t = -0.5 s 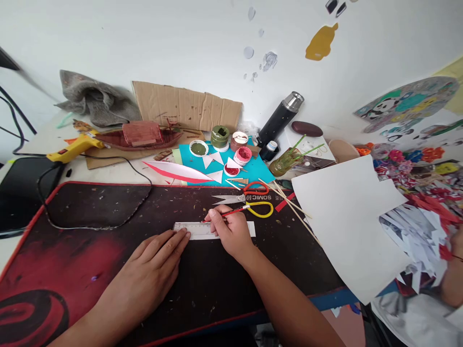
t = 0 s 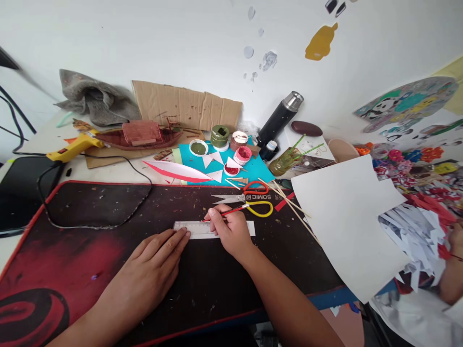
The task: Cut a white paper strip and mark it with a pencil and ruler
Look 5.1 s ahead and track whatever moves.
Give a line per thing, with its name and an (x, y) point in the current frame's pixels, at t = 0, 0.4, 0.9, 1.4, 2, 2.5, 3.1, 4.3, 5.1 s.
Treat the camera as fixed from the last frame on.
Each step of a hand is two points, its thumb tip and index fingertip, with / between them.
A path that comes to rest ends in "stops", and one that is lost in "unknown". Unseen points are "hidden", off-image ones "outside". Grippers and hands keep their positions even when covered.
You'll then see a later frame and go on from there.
white paper strip: (214, 230) (214, 230) (214, 230) (214, 230) (214, 230) (214, 230) (214, 230) (214, 230) (222, 224)
clear plastic ruler: (206, 228) (206, 228) (206, 228) (209, 231) (211, 231) (204, 238) (204, 236) (212, 246) (258, 201)
red pencil: (227, 213) (231, 212) (236, 211) (253, 211) (256, 205) (247, 212) (243, 213) (250, 213) (295, 228)
left hand: (175, 258)/(191, 238) (175, 258)/(190, 238) (172, 256)/(191, 239) (176, 251)/(196, 236) (169, 252)/(201, 240) (173, 261)/(195, 243) (191, 263)/(195, 237) (180, 252)/(179, 248) (214, 221)/(215, 213)
right hand: (209, 208)/(206, 221) (215, 205)/(210, 219) (221, 204)/(215, 217) (243, 201)/(235, 213) (250, 193)/(240, 206) (233, 204)/(228, 218) (233, 204)/(227, 217) (244, 204)/(233, 216) (286, 215)/(272, 219)

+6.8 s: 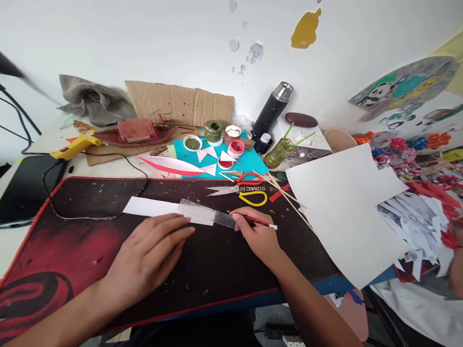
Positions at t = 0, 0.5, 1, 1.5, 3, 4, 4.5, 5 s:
red pencil: (252, 219) (245, 224) (236, 227) (238, 232) (241, 230) stops
left hand: (178, 239)/(195, 230) (190, 234)/(201, 220) (187, 234)/(198, 220) (180, 230)/(189, 216) (177, 233)/(194, 214) stops
right hand: (234, 212)/(229, 217) (231, 215)/(224, 216) (224, 225)/(220, 216) (230, 225)/(222, 220) stops

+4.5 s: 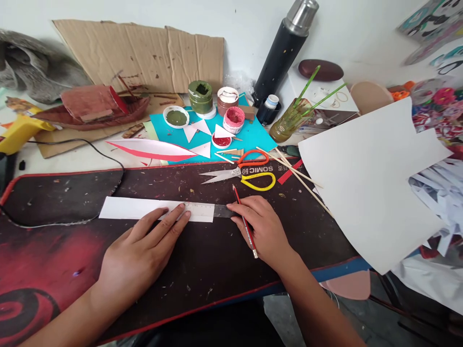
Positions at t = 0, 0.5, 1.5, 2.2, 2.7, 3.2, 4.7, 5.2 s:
red pencil: (245, 221) (245, 218) (241, 215) (244, 213) stops
right hand: (234, 215)/(225, 208) (234, 213)/(226, 206) (232, 209)/(222, 204) (235, 206)/(223, 203) (234, 205)/(222, 202) (234, 205)/(223, 200) stops

